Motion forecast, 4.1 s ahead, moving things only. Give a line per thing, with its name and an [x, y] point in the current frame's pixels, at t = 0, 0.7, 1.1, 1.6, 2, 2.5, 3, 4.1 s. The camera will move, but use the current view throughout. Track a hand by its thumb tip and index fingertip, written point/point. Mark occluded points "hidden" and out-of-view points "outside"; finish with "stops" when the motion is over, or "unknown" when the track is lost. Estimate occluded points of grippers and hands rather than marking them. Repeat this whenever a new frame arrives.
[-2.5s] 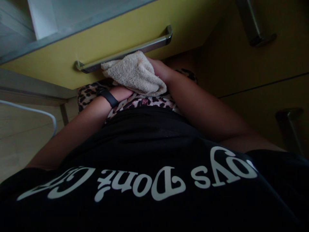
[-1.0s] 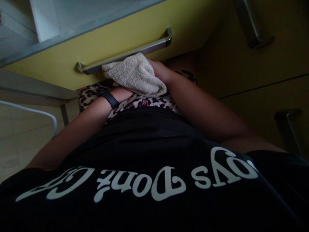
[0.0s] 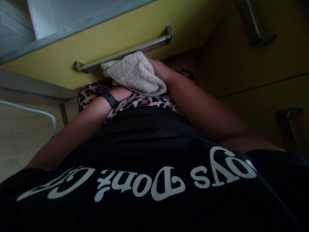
left hand: [138, 85]/[140, 82] [138, 85]/[141, 88] [138, 85]/[140, 89] [138, 85]/[139, 85] [139, 85]/[141, 91] [138, 85]/[139, 82] [138, 85]/[141, 89] unknown

